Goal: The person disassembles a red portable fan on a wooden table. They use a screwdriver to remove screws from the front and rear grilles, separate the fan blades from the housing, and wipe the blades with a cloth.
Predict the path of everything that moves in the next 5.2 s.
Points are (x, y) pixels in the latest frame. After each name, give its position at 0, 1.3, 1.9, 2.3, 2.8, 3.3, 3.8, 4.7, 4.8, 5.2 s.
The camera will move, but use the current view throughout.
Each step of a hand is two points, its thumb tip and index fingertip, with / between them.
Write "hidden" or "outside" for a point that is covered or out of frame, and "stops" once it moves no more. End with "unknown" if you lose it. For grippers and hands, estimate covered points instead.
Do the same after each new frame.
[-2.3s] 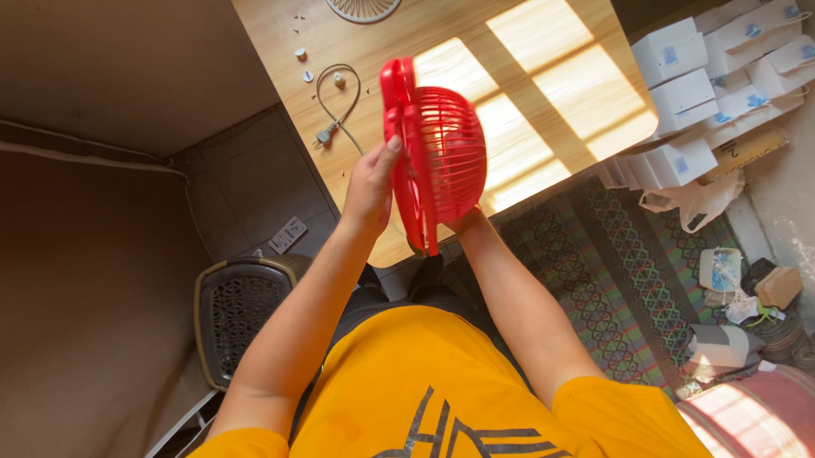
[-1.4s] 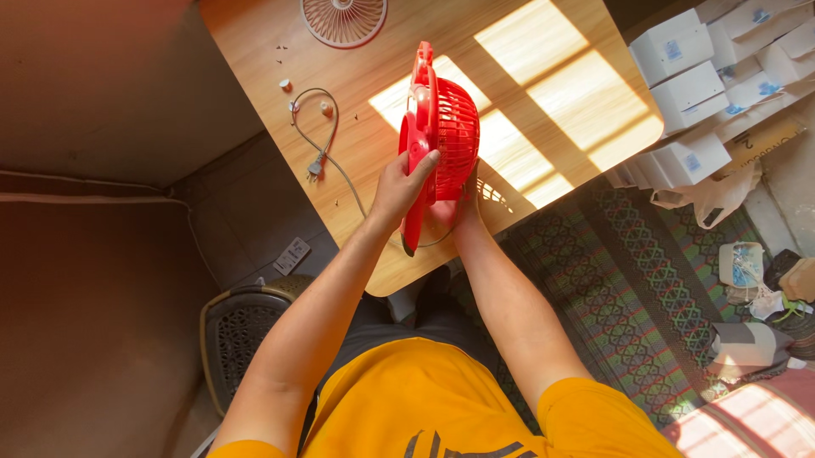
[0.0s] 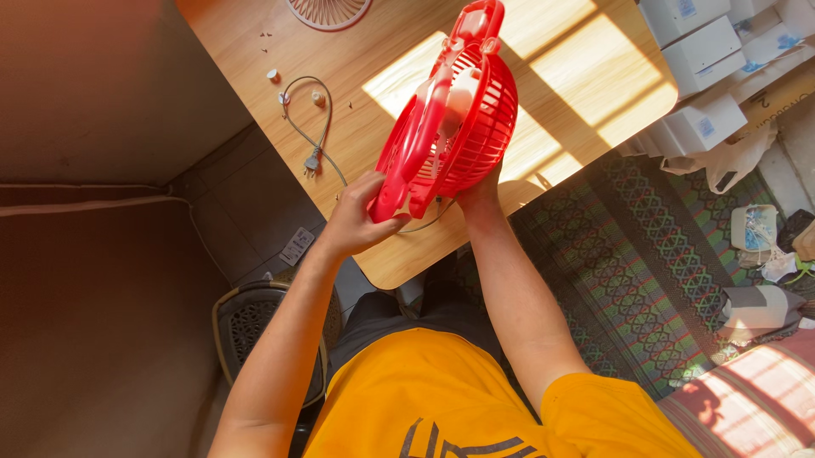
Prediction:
red fan rear housing with blades: (474, 117) (485, 153) (490, 167) (482, 175) (403, 175) (362, 182) (359, 188) (373, 189) stops
red spoked fan front cover: (415, 137) (361, 100) (400, 85) (411, 87) (409, 100) stops
left hand: (407, 218)/(402, 189) (323, 115)/(333, 111) (379, 125)/(384, 126) (388, 141)/(391, 146) (370, 204)/(380, 198) (302, 214)/(335, 191) (293, 219)/(325, 194) (298, 209)/(344, 190) (300, 209)/(346, 189) (305, 212)/(348, 195)
right hand: (492, 124)/(469, 108) (505, 152)/(485, 134) (503, 179)/(487, 158) (505, 184)/(487, 168) (464, 181)/(465, 155) (458, 196)/(460, 175) (433, 220)/(430, 195) (453, 220)/(451, 189) (451, 222)/(453, 189) (457, 211)/(451, 191)

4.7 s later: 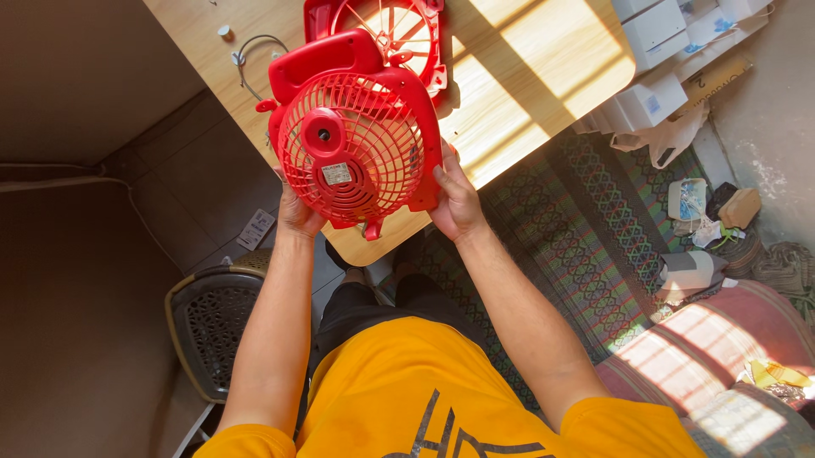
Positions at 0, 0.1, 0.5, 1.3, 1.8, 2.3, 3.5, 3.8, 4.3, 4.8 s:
red fan rear housing with blades: (353, 140) (354, 141) (354, 146) (364, 151) (356, 148) (347, 146) (413, 139) (404, 129) (323, 101) (383, 102)
left hand: (274, 165)/(321, 146) (276, 164)/(323, 145) (281, 169)/(326, 152) (288, 172)/(332, 157) (284, 173)/(328, 156) (286, 168)/(312, 163) (411, 192)/(406, 190) (396, 185)/(386, 180) (285, 138)/(306, 142) (396, 170)/(386, 156)
right hand: (438, 166)/(433, 137) (436, 168)/(435, 138) (440, 158)/(432, 141) (442, 152)/(423, 144) (448, 150)/(445, 145) (420, 150)/(399, 149) (441, 121)/(417, 115) (441, 122)/(418, 117) (441, 143)/(423, 136) (460, 155)/(450, 139)

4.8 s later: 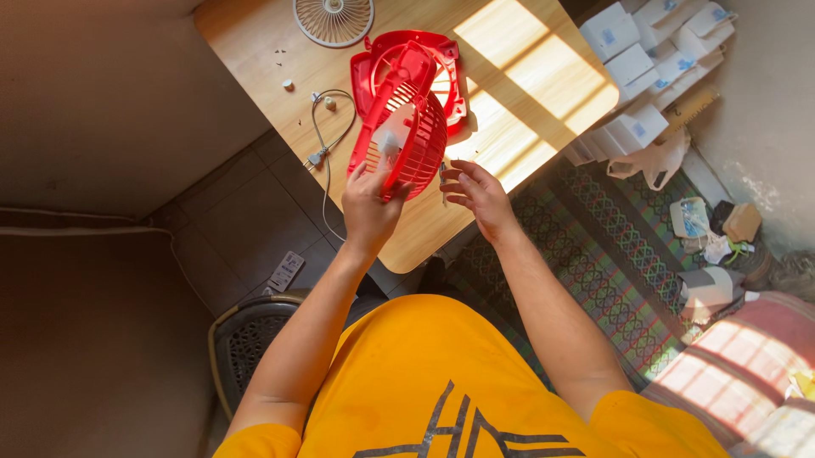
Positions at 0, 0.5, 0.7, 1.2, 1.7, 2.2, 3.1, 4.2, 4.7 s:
red fan rear housing with blades: (400, 131) (358, 139) (342, 146) (338, 150) (348, 129) (400, 104) (358, 94) (385, 60) (382, 56)
red spoked fan front cover: (427, 70) (427, 70) (427, 70) (423, 51) (450, 14) (523, 98) (462, 110) (460, 24) (457, 10)
left hand: (413, 183)/(405, 172) (362, 169)/(355, 163) (349, 172)/(342, 167) (346, 181)/(339, 176) (351, 157)/(346, 154) (396, 136)/(390, 133) (354, 134)/(345, 131) (369, 125)/(371, 117) (368, 115)/(370, 110)
right hand: (463, 175)/(454, 165) (441, 165)/(435, 161) (412, 160)/(416, 143) (407, 148)/(402, 136) (432, 113)/(437, 105) (543, 155)/(539, 152) (505, 158)/(496, 151) (474, 75)/(454, 66) (464, 56)/(451, 53)

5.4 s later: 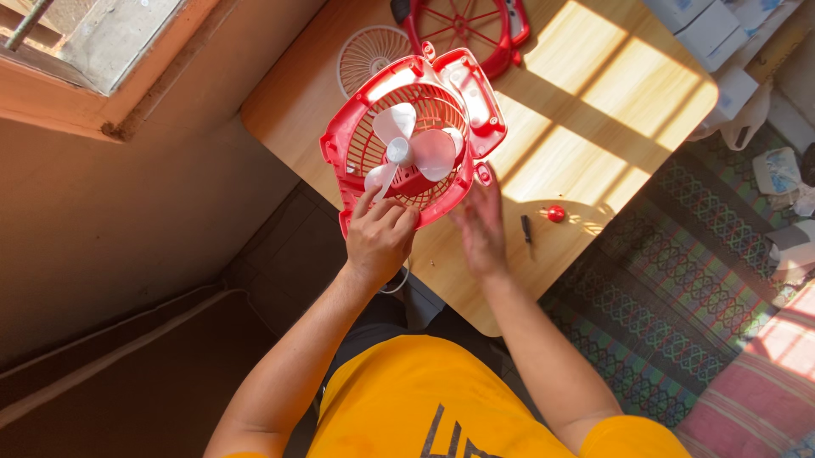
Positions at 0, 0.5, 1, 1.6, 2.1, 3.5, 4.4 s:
red fan rear housing with blades: (410, 146) (481, 213) (505, 255) (542, 258) (502, 214) (315, 267) (318, 253)
grey power cord with plug: (397, 285) (397, 285) (397, 285) (397, 285) (397, 285) (394, 209) (469, 253)
left hand: (413, 213)/(411, 213) (521, 314)/(516, 289) (427, 276)/(413, 246) (480, 288)/(484, 273) (448, 268)/(438, 238) (334, 329)/(325, 308) (331, 316)/(324, 293)
right hand: (473, 205)/(483, 164) (520, 271)/(523, 232) (580, 273)/(555, 241) (635, 306)/(587, 267) (511, 251)/(502, 245) (409, 203)/(412, 202) (480, 234)/(484, 232)

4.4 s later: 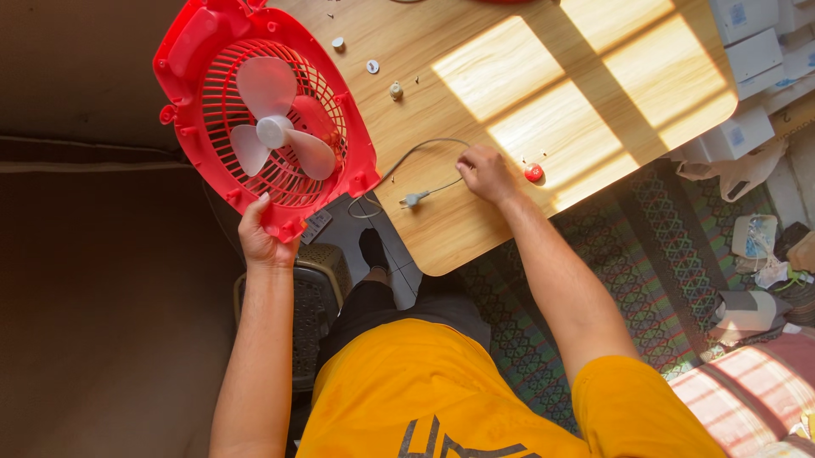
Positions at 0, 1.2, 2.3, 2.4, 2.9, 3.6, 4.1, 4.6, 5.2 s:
red fan rear housing with blades: (267, 121) (284, 125) (285, 160) (279, 161) (288, 155) (306, 106) (248, 80) (262, 76) (272, 65)
grey power cord with plug: (439, 172) (425, 172) (362, 226) (362, 226) hidden hidden hidden hidden hidden
small beige knob: (396, 92) (396, 92) (396, 92) (377, 100) (394, 109) (405, 80) outside outside hidden
left hand: (267, 197)/(266, 171) (275, 198)/(277, 176) (290, 224)/(291, 182) (290, 226)/(292, 190) (295, 225)/(290, 194) (303, 181)/(289, 167) (243, 142)/(244, 128) (251, 135)/(254, 124) (269, 145)/(268, 130)
right hand: (458, 162)/(462, 161) (423, 154)/(428, 142) (378, 156)/(378, 147) (397, 114)/(399, 104) (396, 111)/(400, 103) (410, 81)/(412, 75) outside outside (349, 151)/(349, 127)

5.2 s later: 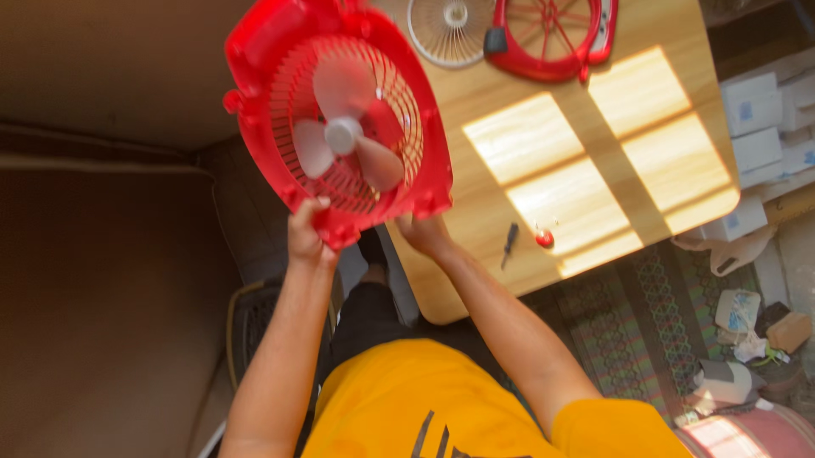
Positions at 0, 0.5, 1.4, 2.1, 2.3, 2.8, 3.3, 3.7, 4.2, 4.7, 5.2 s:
red fan rear housing with blades: (341, 121) (292, 192) (321, 211) (421, 230) (425, 230) (421, 226) (419, 224) (410, 222) (374, 214) (350, 210) (401, 219)
small black screwdriver: (509, 243) (509, 243) hidden (515, 250) (514, 242) (552, 243) (557, 213) (529, 223) (461, 126) (462, 94) (522, 265)
left hand: (322, 198)/(322, 181) (308, 279)/(300, 239) (306, 275)/(306, 254) (378, 280)/(378, 266) (383, 278)/(383, 263) (384, 275)/(383, 258) (382, 274)/(379, 254) (374, 272)/(373, 253) (346, 270)/(342, 249) (329, 268)/(328, 252) (351, 274)/(353, 250)
right hand: (395, 209)/(399, 187) (404, 228)/(405, 226) (438, 116)/(438, 110) (510, 272)/(512, 267) (511, 257)/(524, 255) (544, 244)/(551, 243) (555, 219)/(560, 218) (536, 231)/(539, 227) (460, 129)/(462, 123) (455, 95)/(459, 98) (510, 271)/(503, 252)

